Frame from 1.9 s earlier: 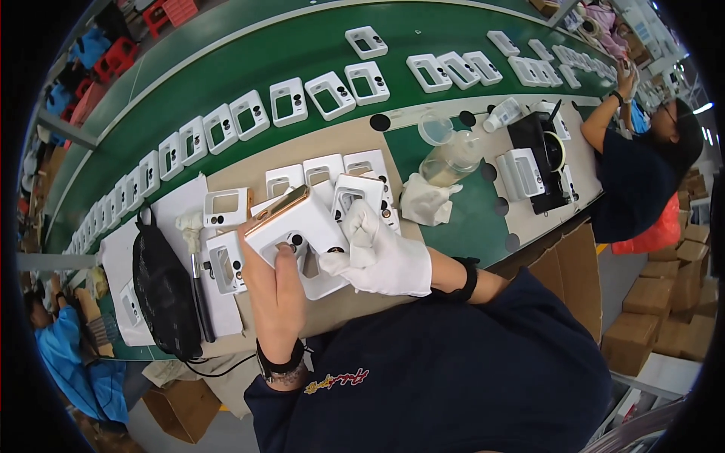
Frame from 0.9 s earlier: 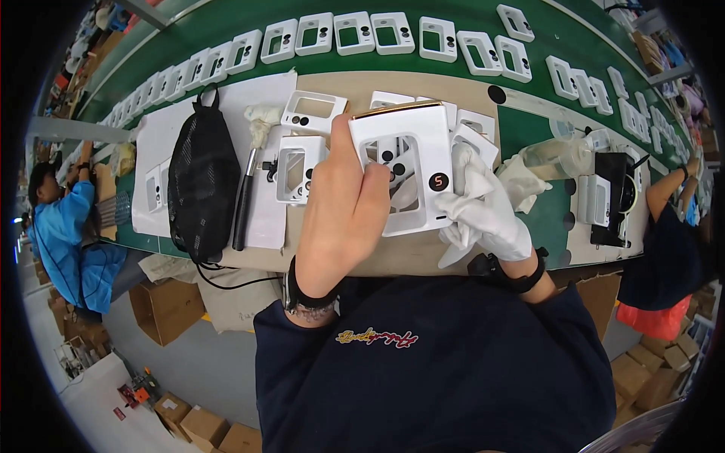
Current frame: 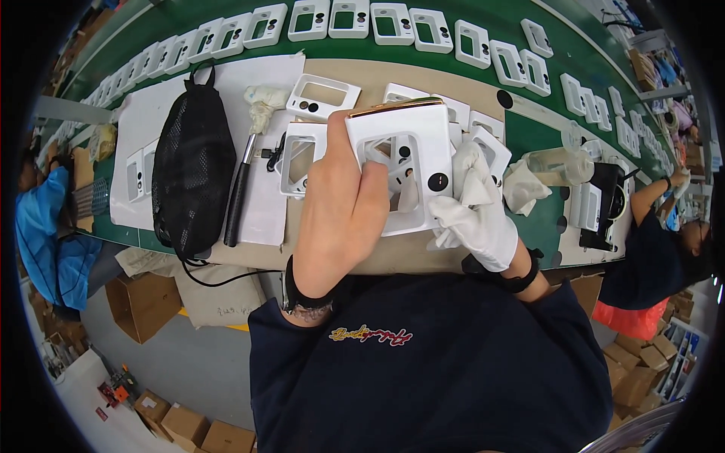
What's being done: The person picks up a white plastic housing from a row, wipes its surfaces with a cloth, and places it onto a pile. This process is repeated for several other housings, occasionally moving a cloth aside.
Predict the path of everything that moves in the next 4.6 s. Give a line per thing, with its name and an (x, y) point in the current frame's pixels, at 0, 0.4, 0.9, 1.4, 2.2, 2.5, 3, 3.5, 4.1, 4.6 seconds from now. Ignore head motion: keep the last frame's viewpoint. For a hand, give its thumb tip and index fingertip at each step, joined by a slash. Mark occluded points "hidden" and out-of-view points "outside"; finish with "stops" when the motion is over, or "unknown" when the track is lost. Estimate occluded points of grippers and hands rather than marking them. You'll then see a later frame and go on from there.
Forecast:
white plastic housing with gold trim: (402, 166) (406, 166) (410, 161) (413, 162) (130, 182) (140, 178) (150, 171) outside hidden hidden
white plastic housing with gold trim: (309, 19) (309, 19) (309, 19) (309, 19) (309, 19) (309, 19) (309, 19) (309, 19) (398, 27) hidden
white wiping cloth: (455, 215) (452, 208) (453, 206) (456, 207) (550, 206) (544, 200) (542, 201) (566, 239) (577, 227) (542, 148)
left hand: (378, 165)/(355, 118) (380, 166)/(356, 117) (385, 162)/(361, 115) (388, 163)/(361, 117) (123, 187)/(121, 178) (135, 185)/(129, 176) (149, 164)/(139, 162) (600, 277)/(582, 263) (381, 15)/outside (527, 171)/(543, 138)
right hand: (429, 204)/(443, 174) (433, 202)/(461, 184) (431, 202)/(448, 170) (436, 199)/(460, 174) (540, 198)/(536, 183) (545, 210)/(546, 206) (542, 192)/(543, 204) (577, 251)/(568, 262) (572, 216)/(564, 235) (528, 169)/(549, 111)

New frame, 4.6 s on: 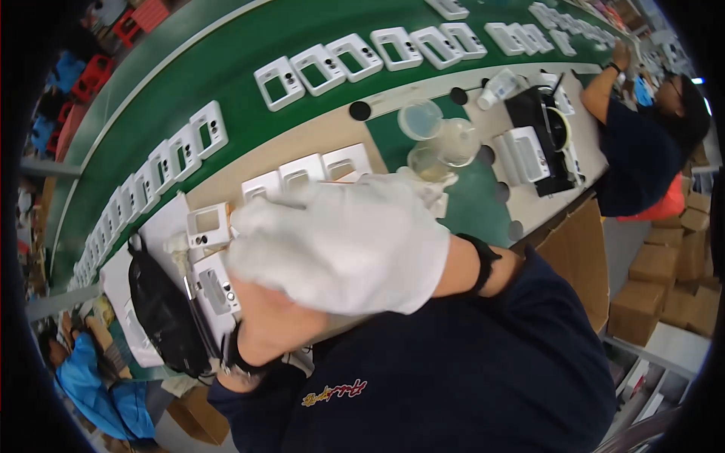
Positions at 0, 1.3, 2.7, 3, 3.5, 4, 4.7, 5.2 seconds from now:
white plastic housing with gold trim: hidden (264, 241) (299, 261) (268, 70) (354, 6) stops
white plastic housing with gold trim: (208, 128) (208, 128) (208, 128) (208, 128) (208, 128) (260, 132) (246, 263) (259, 344)
white wiping cloth: (294, 243) (345, 238) (362, 320) (460, 232) (488, 227) (504, 237) (441, 295) (379, 361)
left hand: (310, 263)/(301, 223) (238, 250)/(226, 238) (244, 235)/(303, 209) (275, 31)/(259, 41) (261, 57)/(236, 48) (234, 108)/(214, 69) (255, 233)/(260, 194) (253, 306)/(284, 317)
right hand: (300, 268)/(271, 207) (334, 262)/(329, 207) (378, 321)/(354, 293) (468, 270)/(463, 257) (487, 262)/(476, 236) (538, 249)/(508, 224) (536, 264)/(487, 240) (373, 371)/(333, 364)

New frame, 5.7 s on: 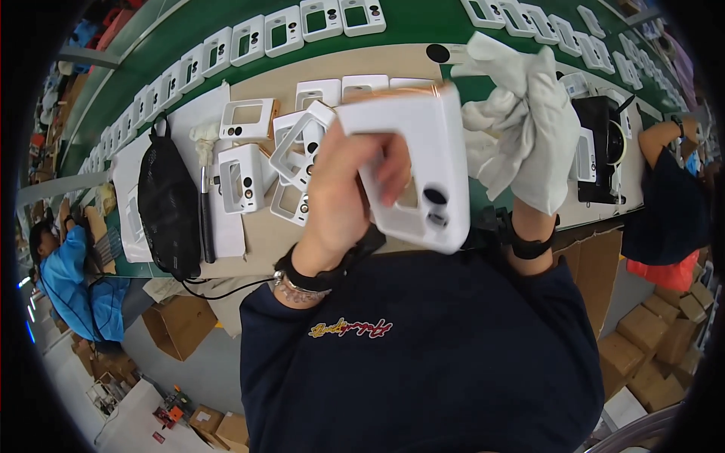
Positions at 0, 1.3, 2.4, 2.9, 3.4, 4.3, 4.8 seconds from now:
white plastic housing with gold trim: (408, 168) (424, 72) outside stops
white plastic housing with gold trim: (321, 18) (321, 18) (373, 8) (531, 64) (443, 194) (279, 137) (246, 193)
white wiping cloth: (504, 119) (500, 171) (584, 168) (611, 193) (391, 129) (513, 162) (470, 131)
left hand: (385, 120)/(414, 106) (352, 41)/(356, 60) (364, 10)/outside (408, 48)/outside (336, 184)/(274, 100) (323, 129)/(318, 105) (239, 155)/(307, 95)
right hand: (523, 102)/(514, 81) (481, 193)/(476, 154) (575, 170)/(582, 160) (597, 256)/(606, 212) (414, 126)/(362, 106) (574, 135)/(533, 102) (567, 135)/(557, 23)

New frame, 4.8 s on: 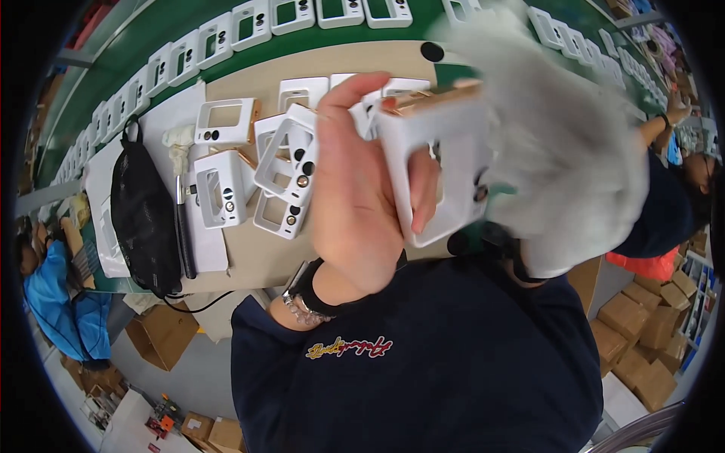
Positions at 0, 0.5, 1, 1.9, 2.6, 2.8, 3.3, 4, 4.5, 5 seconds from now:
white plastic housing with gold trim: (436, 164) (347, 180) (321, 176) outside outside stops
white plastic housing with gold trim: (387, 10) (387, 10) (387, 10) (387, 10) outside outside hidden (399, 122) (449, 205) (389, 209)
white wiping cloth: (544, 136) (419, 214) (488, 285) (607, 215) (581, 215) (584, 213) (574, 196) (549, 148) (500, 148) (519, 121)
left hand: (308, 128)/(380, 77) (260, 145)/(293, 88) (248, 149)/(362, 103) outside (349, 2)/outside outside outside (485, 213)/(529, 112) (453, 241)/(418, 100) (439, 294)/(465, 207)
right hand: (613, 150)/(619, 74) (369, 236)/(365, 194) (413, 287)/(383, 273) (601, 229)/(616, 209) (580, 206)/(591, 199) (580, 201)/(594, 197) (577, 183)/(588, 172) (529, 142)/(542, 67) (520, 148)/(516, 114) (582, 182)/(591, 106)

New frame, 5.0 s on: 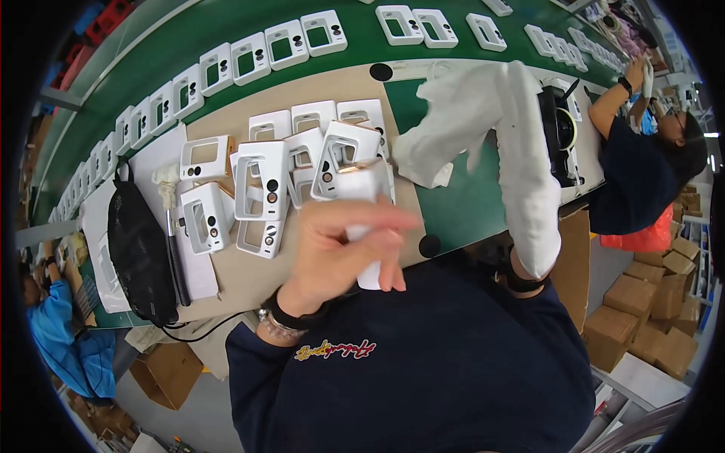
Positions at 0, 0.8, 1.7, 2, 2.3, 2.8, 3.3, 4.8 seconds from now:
white plastic housing with gold trim: (368, 215) (319, 243) (381, 135) (381, 139) (361, 165) (304, 159) (327, 184) (366, 226)
white wiping cloth: (453, 119) (424, 215) (454, 167) (415, 189) (541, 136) (448, 105) (457, 107) (357, 159)
left hand: (408, 253)/(415, 182) (356, 297)/(371, 236) (432, 224)/(425, 191) (417, 260)/(404, 224) (380, 214)/(347, 151) (302, 182)/(273, 136) (329, 191)/(297, 124) (348, 241)/(318, 152)
right hand: (507, 150)/(515, 95) (523, 196)/(543, 140) (503, 195)/(545, 130) (430, 249)/(429, 190) (536, 148)/(535, 129) (468, 115)/(456, 95) (463, 121)/(444, 98) (343, 198)/(334, 167)

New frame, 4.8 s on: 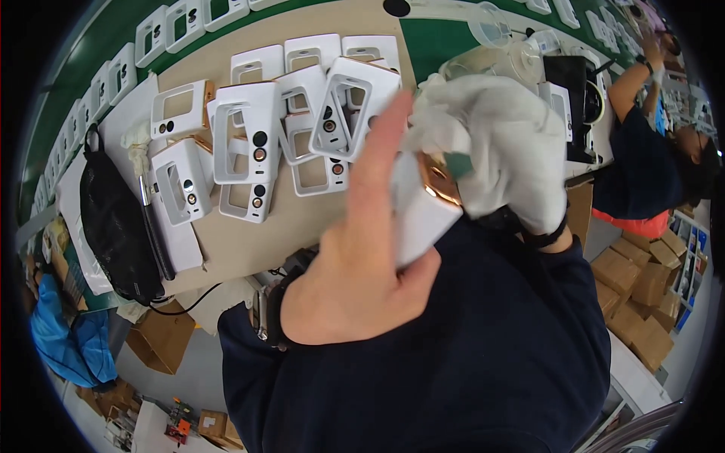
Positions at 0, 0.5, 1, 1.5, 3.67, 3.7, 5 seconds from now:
white plastic housing with gold trim: (423, 206) (426, 158) (318, 98) (395, 140) (402, 114) (410, 115) outside
white wiping cloth: (464, 136) (455, 101) (416, 134) (479, 98) (489, 115) (493, 116) (579, 176)
left hand: (426, 243)/(422, 119) (424, 191)/(399, 56) (323, 137)/(254, 44) (372, 147)/(353, 25) (379, 109)/(362, 39) (378, 106)/(356, 32) outside
right hand: (432, 188)/(428, 141) (446, 120)/(437, 85) (402, 135)/(383, 89) (471, 114)/(458, 57) (465, 109)/(461, 54) (453, 126)/(436, 65) (600, 171)/(580, 143)

